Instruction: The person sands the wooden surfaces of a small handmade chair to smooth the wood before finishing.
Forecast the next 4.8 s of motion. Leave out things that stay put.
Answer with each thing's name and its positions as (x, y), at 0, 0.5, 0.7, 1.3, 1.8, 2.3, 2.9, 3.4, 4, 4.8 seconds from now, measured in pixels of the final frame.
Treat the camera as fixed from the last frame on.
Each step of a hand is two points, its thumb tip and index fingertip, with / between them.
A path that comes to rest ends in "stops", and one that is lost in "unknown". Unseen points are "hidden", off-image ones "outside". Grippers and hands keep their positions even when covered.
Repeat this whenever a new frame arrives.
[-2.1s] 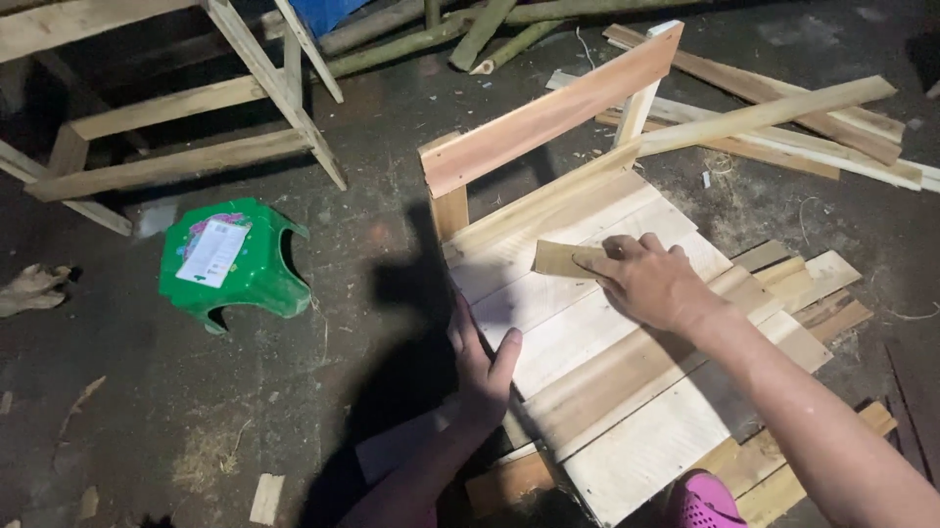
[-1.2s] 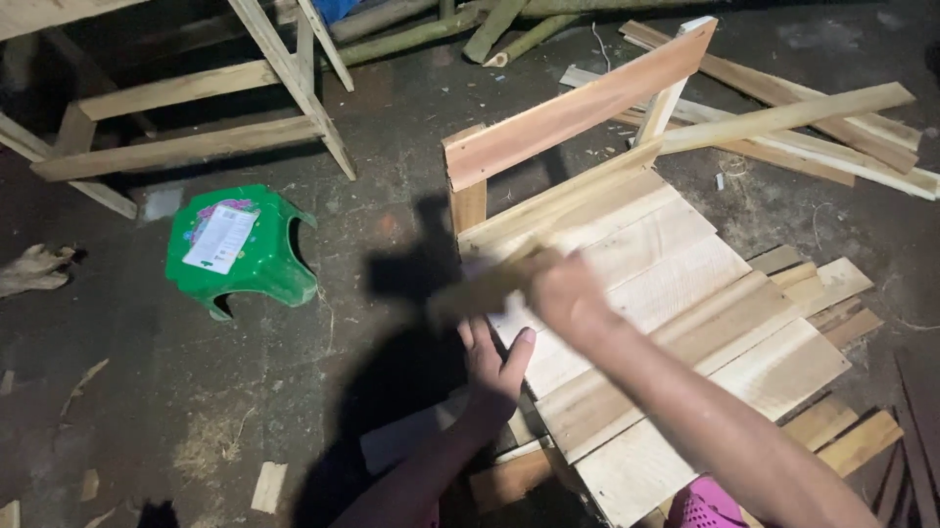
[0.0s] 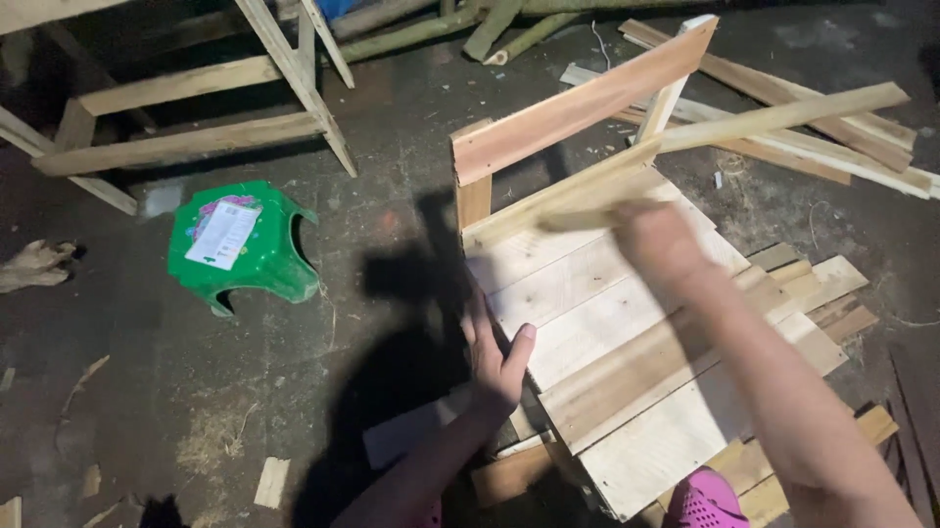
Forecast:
sandpaper sheet: (587, 219) (662, 233) (591, 263) (613, 285) (641, 283) (615, 208) (504, 295) (523, 264) (666, 231) (562, 370)
small wooden chair: (620, 296) (621, 294) (612, 284) (616, 289) (609, 292) (628, 280) (632, 287) (622, 285) (611, 282) (627, 277)
left hand: (535, 328)/(485, 288) (554, 314)/(530, 268) (561, 315)/(540, 264) (572, 327)/(567, 271) (571, 329)/(562, 274) (595, 390)/(567, 324) (613, 483)/(606, 402) (611, 476)/(602, 398) (604, 475)/(592, 400) (597, 470)/(587, 412)
right hand: (615, 229)/(610, 227) (675, 261)/(671, 244) (627, 272)/(623, 254) (650, 290)/(640, 269) (668, 301)/(667, 279) (636, 239)/(629, 218) (547, 292)/(511, 283) (561, 260)/(550, 260) (683, 257)/(678, 245) (603, 378)/(572, 344)

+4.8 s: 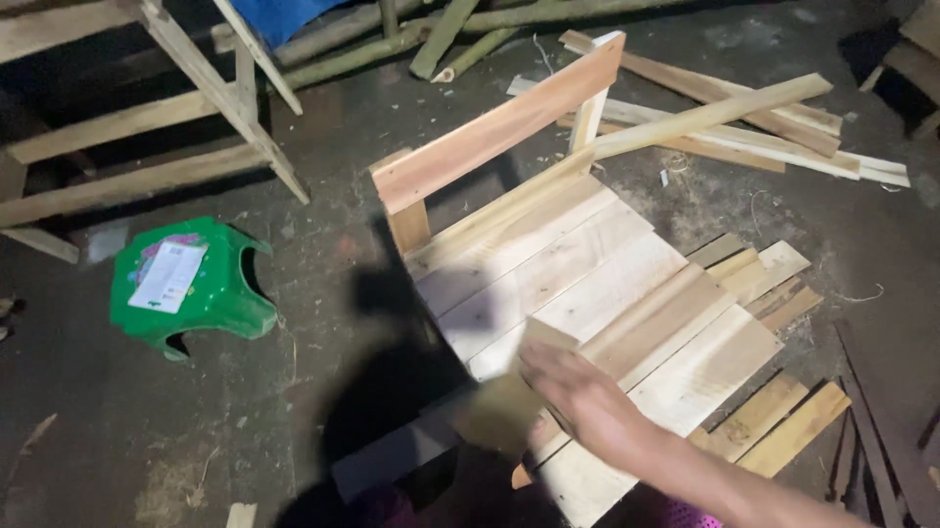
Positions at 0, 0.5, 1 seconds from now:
sandpaper sheet: (511, 393) (453, 335) (504, 398)
left hand: (552, 489)/(540, 432) (569, 502)/(576, 491) (577, 517)/(579, 492)
right hand: (550, 397)/(518, 367) (492, 339)/(470, 321) (547, 396)/(518, 371)

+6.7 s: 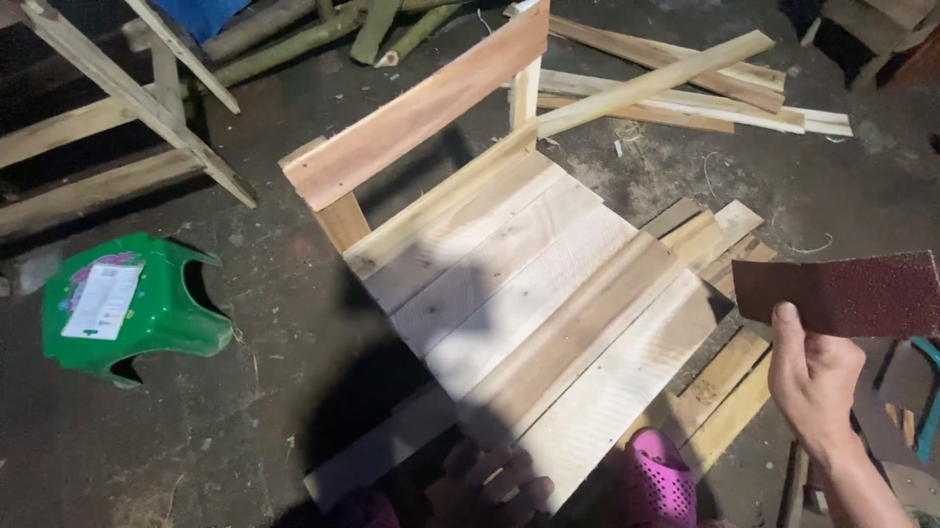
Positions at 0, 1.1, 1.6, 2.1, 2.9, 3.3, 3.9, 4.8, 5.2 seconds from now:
sandpaper sheet: (834, 295) (534, 379) (435, 347) (432, 306) (495, 180) (522, 184) (498, 196) (552, 281) (733, 157)
small wooden chair: (511, 282) (534, 272) (518, 267) (520, 270) (513, 277) (518, 280) (517, 278) stops
left hand: (546, 483)/(545, 477) (521, 450)/(503, 450) (539, 480)/(539, 468) (539, 470)/(540, 464) (537, 487)/(539, 473) (547, 480)/(546, 470) (552, 476)/(551, 466) (541, 480)/(537, 472) (546, 485)/(542, 473)
right hand: (788, 312)/(782, 360) (563, 387)/(552, 365) (487, 323)/(454, 316) (455, 275)/(454, 258) (507, 219)/(484, 209) (539, 206)/(535, 196) (513, 216)/(509, 208) (594, 288)/(556, 276) (698, 193)/(683, 201)

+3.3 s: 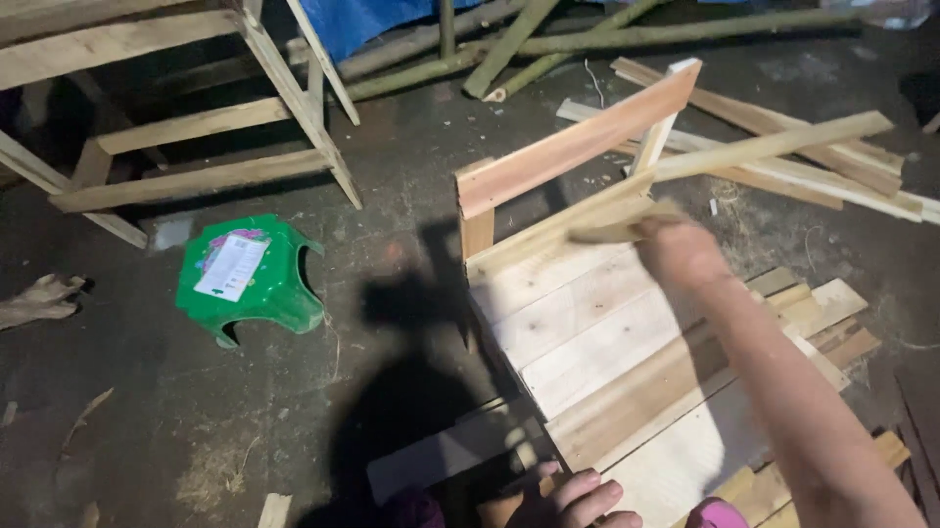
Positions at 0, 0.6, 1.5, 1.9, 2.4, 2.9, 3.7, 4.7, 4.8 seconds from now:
sandpaper sheet: (624, 226) (601, 233) (650, 322) (859, 231) (671, 345) (654, 423) (590, 405) (580, 367) (614, 383)
small wooden chair: (624, 315) (620, 313) (618, 310) (619, 310) (618, 312) (618, 312) (618, 312) (658, 355) (676, 352)
left hand: (633, 517)/(634, 507) (635, 515)/(635, 505) (629, 516)/(627, 506) (633, 522)/(631, 508) (615, 447)/(579, 373) (591, 449)/(586, 458) (542, 410)/(543, 386) (544, 398)/(544, 366) (543, 390)/(537, 354)
right hand: (638, 249)/(635, 238) (613, 254)/(609, 246) (693, 337)/(656, 318) (815, 261)/(794, 267) (687, 362)/(680, 408) (659, 492)/(691, 462) (614, 458)/(587, 407) (598, 414)/(593, 392) (631, 433)/(630, 414)

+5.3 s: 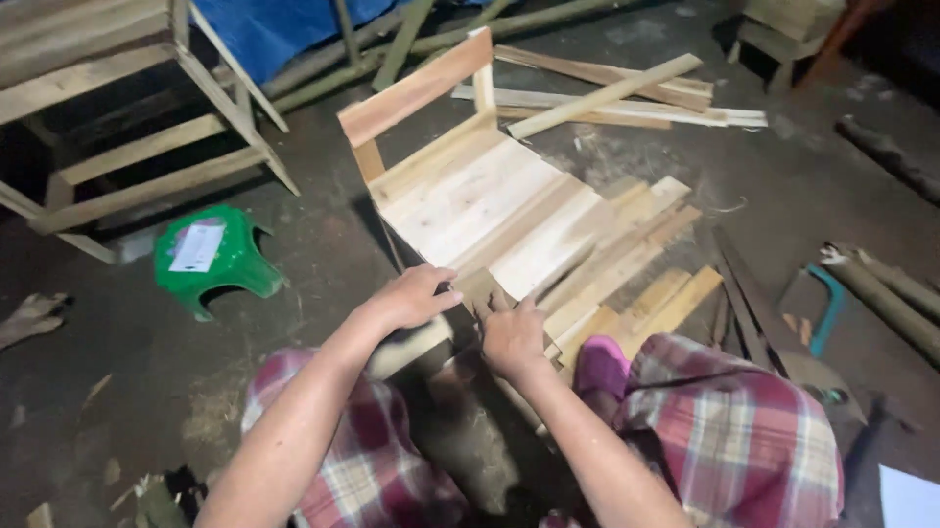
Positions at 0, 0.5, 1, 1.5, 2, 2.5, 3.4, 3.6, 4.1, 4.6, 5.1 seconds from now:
sandpaper sheet: (482, 293) (464, 314) (494, 281) (501, 260) (492, 249) (534, 204) (567, 230) (540, 263) (557, 272) (544, 285) (556, 273)
small wooden chair: (477, 213) (464, 231) (458, 214) (457, 208) (455, 212) stops
left hand: (457, 293)/(453, 278) (428, 320)/(426, 319) (447, 328)/(437, 315) (466, 363)/(457, 305) (455, 363)/(462, 317) (457, 370)/(462, 324) (456, 378)/(461, 320) (450, 384)/(463, 318) (475, 372)/(460, 311) (473, 376)/(472, 306) (460, 374)/(472, 307)
right hand: (489, 328)/(493, 318) (472, 347)/(471, 333) (513, 305)/(501, 297) (531, 281)/(521, 268) (523, 261)/(510, 244) (542, 233)/(538, 220) (587, 261)/(572, 239) (555, 297)/(540, 267) (537, 306)/(547, 269) (520, 318)/(524, 290) (532, 310)/(542, 274)

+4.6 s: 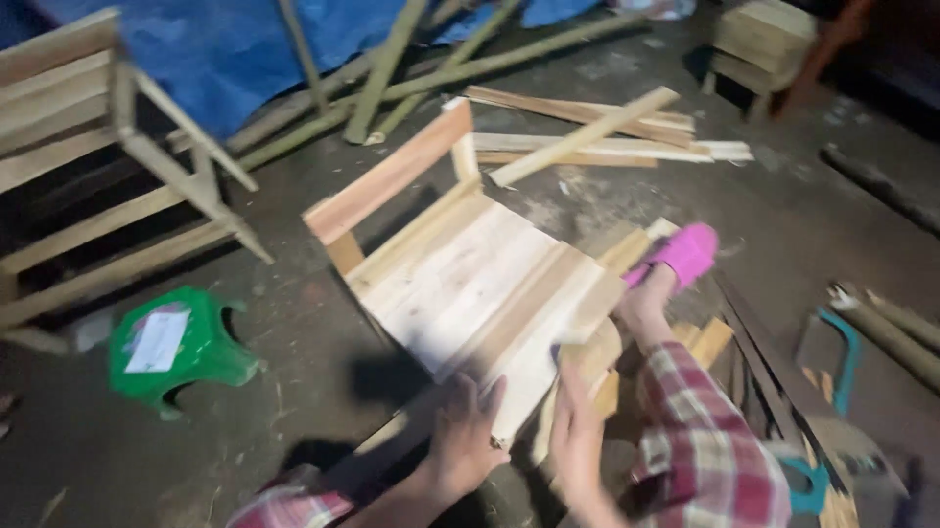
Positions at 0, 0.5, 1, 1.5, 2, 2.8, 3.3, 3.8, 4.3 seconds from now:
sandpaper sheet: (585, 353) (598, 338) (593, 340) (609, 309) (607, 295) (555, 374) (550, 375) (527, 421) (535, 355)
left hand: (507, 456)/(498, 375) (492, 456)/(498, 378) (486, 465)/(501, 384) (484, 474)/(508, 387) (471, 477)/(525, 424) (490, 470)/(510, 413) (496, 496)/(521, 418) (495, 438)/(469, 372) (465, 385)/(418, 351)
right hand: (560, 396)/(561, 361) (573, 384)/(581, 341) (578, 383)/(583, 340) (593, 354)/(600, 314) (592, 341)/(600, 306) (557, 417)/(547, 378) (554, 424)/(547, 377) (541, 425)/(530, 428) (561, 390)/(542, 362)

